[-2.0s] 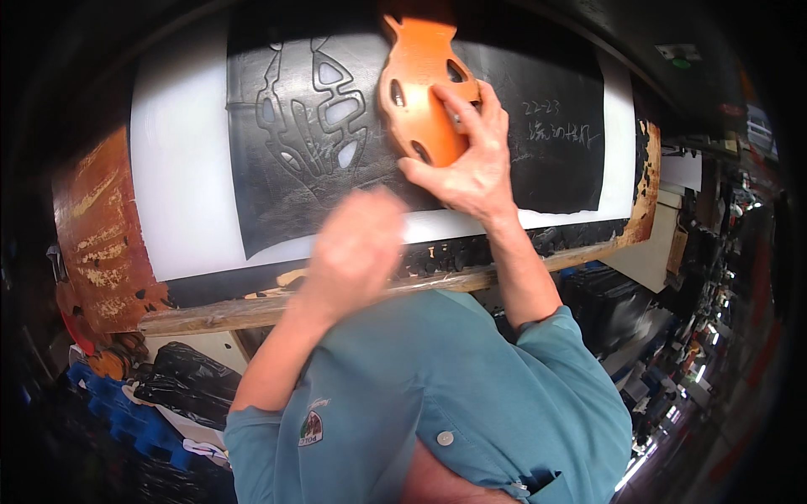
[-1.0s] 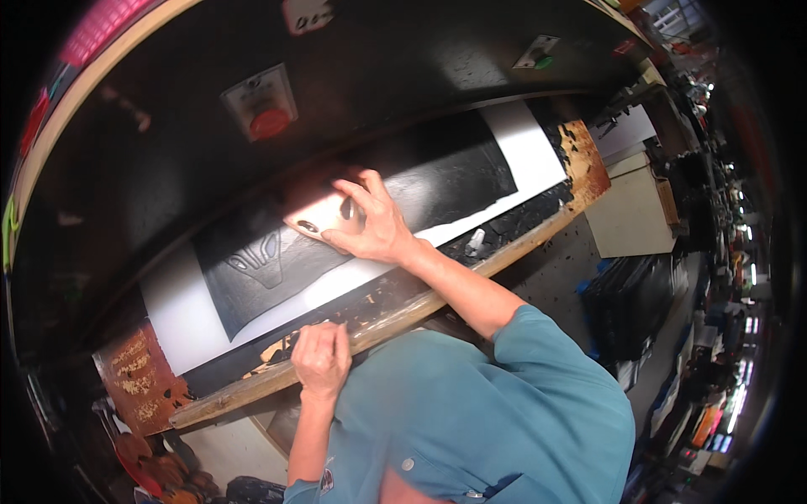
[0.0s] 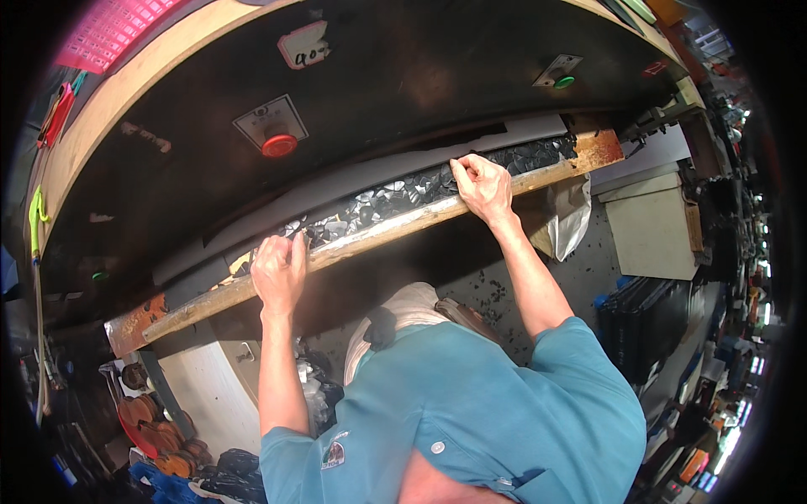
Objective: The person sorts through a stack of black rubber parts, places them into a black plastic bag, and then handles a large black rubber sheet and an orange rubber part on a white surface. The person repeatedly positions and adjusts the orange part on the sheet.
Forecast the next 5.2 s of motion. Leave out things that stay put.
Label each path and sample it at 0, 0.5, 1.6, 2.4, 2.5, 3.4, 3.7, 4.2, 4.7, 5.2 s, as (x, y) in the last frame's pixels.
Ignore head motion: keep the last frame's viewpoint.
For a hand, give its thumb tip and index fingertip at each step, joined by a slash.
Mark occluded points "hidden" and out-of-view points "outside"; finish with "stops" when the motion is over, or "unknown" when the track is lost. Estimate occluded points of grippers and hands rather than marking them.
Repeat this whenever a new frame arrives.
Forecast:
orange cutting die: hidden hidden (341, 66) (382, 73) (383, 73) (405, 115) (405, 115) (405, 115) (405, 115) (387, 85)
sliding press table with white cutting board: (366, 192) (360, 192) (383, 226) (383, 226) (383, 226) (386, 188) (393, 176) stops
left hand: (298, 237)/(289, 254) (299, 238)/(290, 256) (311, 151)/(295, 124) (297, 160)/(293, 134) (294, 162)/(293, 137) (334, 221)/(330, 224) (346, 216)/(339, 226) (340, 213)/(329, 230) (344, 223)/(337, 237) (365, 131)/(359, 108)
right hand: (454, 162)/(462, 165) (459, 164)/(463, 168) (375, 107)/(379, 79) (390, 138)/(404, 86) (390, 138)/(406, 86) (536, 52)/(541, 51) (500, 154)/(508, 162) (492, 164)/(498, 169) (499, 167)/(500, 167) (383, 136)/(393, 84)

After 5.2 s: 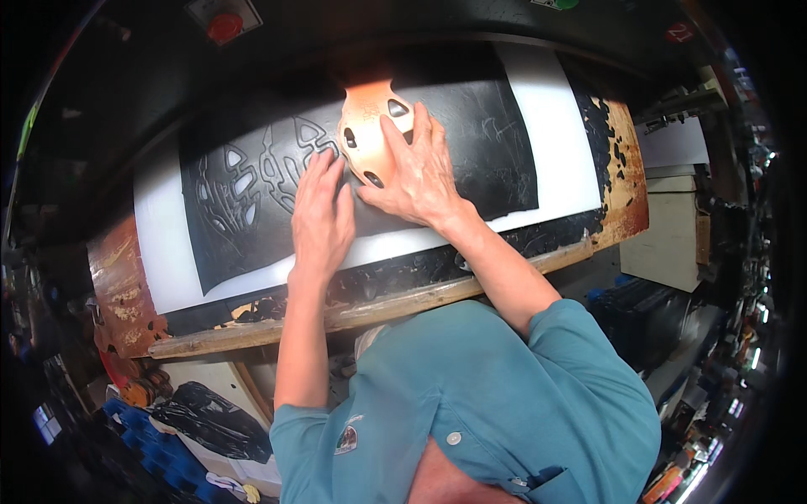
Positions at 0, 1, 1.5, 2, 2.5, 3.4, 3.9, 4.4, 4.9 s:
orange cutting die: (376, 126) (464, 108) (468, 116) (477, 158) (477, 158) (477, 158) (473, 117) (480, 102) (627, 84)
sliding press table with white cutting board: (372, 214) (372, 214) (372, 214) (402, 220) (410, 205) (363, 197) (370, 225) stops
left hand: (347, 188)/(339, 159) (351, 180)/(347, 149) (358, 240)/(364, 227) (380, 276)/(378, 279) (375, 267)/(367, 273) (398, 276)/(384, 288) (426, 275)/(410, 283) (442, 174)/(429, 134) (434, 173)/(424, 134)
right hand: (370, 186)/(387, 116) (465, 180)/(475, 122) (465, 180)/(496, 128) (553, 133)/(563, 124) (522, 227)/(526, 226) (527, 222)/(529, 222) (467, 170)/(499, 109) (481, 154)/(493, 96) (688, 135)/(620, 74)

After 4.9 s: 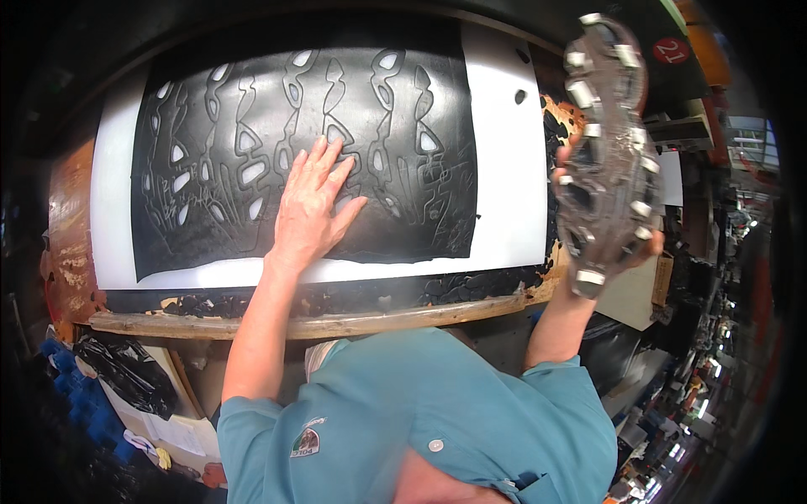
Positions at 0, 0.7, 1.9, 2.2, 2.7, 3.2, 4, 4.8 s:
orange cutting die: (605, 151) (540, 161) (511, 154) (494, 149) stops
large black rubber sheet: (309, 157) (309, 157) (309, 157) (296, 154) (297, 150) (284, 159) (262, 185) (262, 185)
bunch of perforated black rubber cutouts: hidden hidden hidden hidden (147, 169) (254, 69) (161, 142) (164, 159)
left hand: (357, 201)/(351, 160) (361, 193)/(350, 164) (124, 275)/(119, 270) (147, 260)/(147, 255) (148, 250)/(166, 221) (149, 263)/(165, 247) (184, 169)/(159, 158) (164, 189)/(169, 172)
right hand: (663, 234)/(603, 132) (566, 188)/(548, 155) (532, 188)/(544, 173) (444, 168)/(443, 154) (163, 244)/(158, 213) (310, 63)/(300, 70) (181, 138)/(187, 172) (167, 170)/(165, 166)

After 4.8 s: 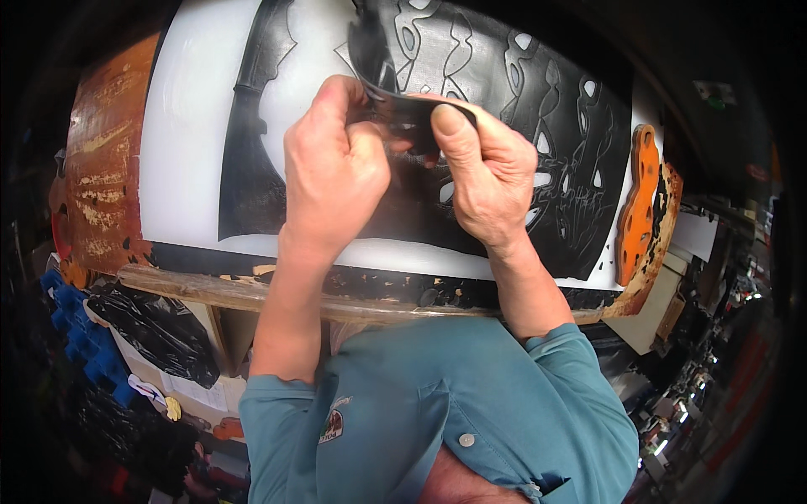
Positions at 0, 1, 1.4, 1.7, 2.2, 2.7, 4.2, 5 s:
large black rubber sheet: (422, 151) (422, 151) (422, 151) (422, 151) (436, 157) (447, 167) stops
bunch of perforated black rubber cutouts: (393, 88) (631, 121) (440, 135) (436, 136) (439, 135) (445, 136) (485, 124) (463, 127)
black rubber scrap strip: hidden (250, 51) (255, 84) stops
left hand: (358, 125)/(374, 105) (209, 128)/(226, 142) (299, 263)/(307, 239) (337, 266)/(356, 240) (396, 225)/(422, 214) (439, 218)/(431, 203) (456, 165)/(440, 148) (421, 158)/(430, 163)
right hand: (432, 114)/(406, 101) (691, 159)/(681, 146) (444, 211)/(432, 187) (444, 214)/(435, 190) (440, 206)/(442, 183) (487, 154)/(464, 163) (536, 151)/(515, 134) (508, 156)/(488, 149)

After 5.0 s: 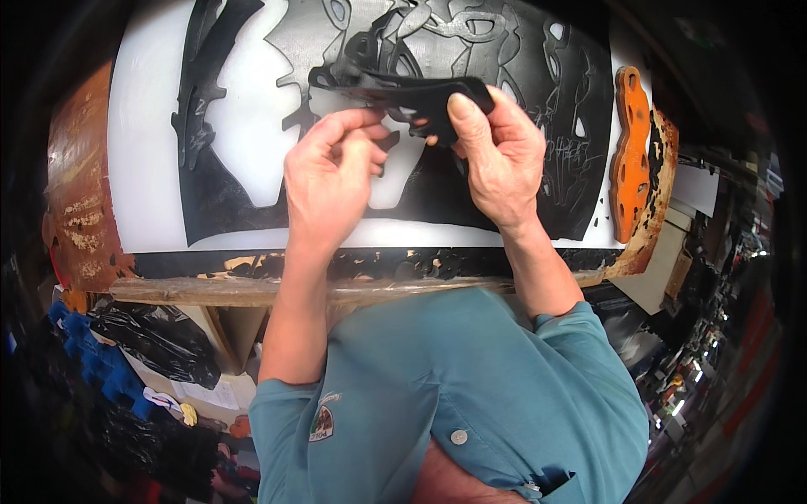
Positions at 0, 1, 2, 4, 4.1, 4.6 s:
large black rubber sheet: (403, 132) (403, 132) (423, 130) (413, 127) stops
bunch of perforated black rubber cutouts: (403, 82) (639, 95) (511, 138) (525, 133) stops
black rubber scrap strip: hidden (305, 55) (362, 68) stops
left hand: (366, 123)/(378, 128) (309, 168)/(317, 155) (454, 214)/(468, 207) (486, 167)/(480, 164) (470, 162)/(467, 161) (502, 171)/(484, 161)
right hand: (456, 103)/(435, 100) (656, 113)/(657, 107) (477, 211)/(491, 174) (544, 159)/(523, 157) (543, 160)/(523, 157) (531, 171)/(517, 159)

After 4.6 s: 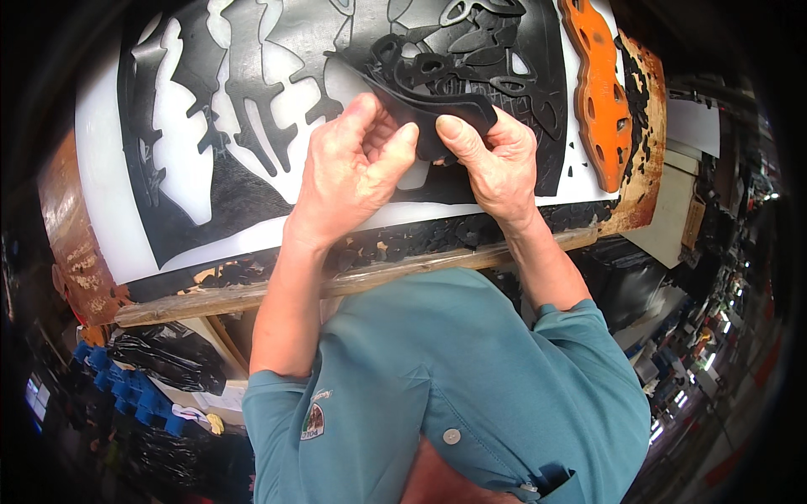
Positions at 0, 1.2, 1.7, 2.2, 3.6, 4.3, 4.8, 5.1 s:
large black rubber sheet: (340, 113) (340, 113) (340, 113) (340, 113) (378, 119) (421, 108) stops
bunch of perforated black rubber cutouts: (429, 86) (574, 32) (701, 105) (516, 99) (524, 92) (557, 77) (546, 85) (533, 80)
black rubber scrap strip: hidden (303, 33) (329, 37) stops
left hand: (413, 133)/(394, 128) (235, 130)/(248, 150) (325, 176)/(337, 153) (429, 217)/(417, 179) (489, 173)/(500, 151) (545, 146)/(522, 140) (529, 111)/(518, 118) (515, 107)/(513, 112)
right hand: (439, 124)/(424, 115) (637, 32)/(634, 33) (704, 116)/(702, 129) (522, 162)/(518, 132) (514, 170)/(518, 133) (593, 84)/(582, 86) (569, 93)/(551, 119) (560, 94)/(542, 119)

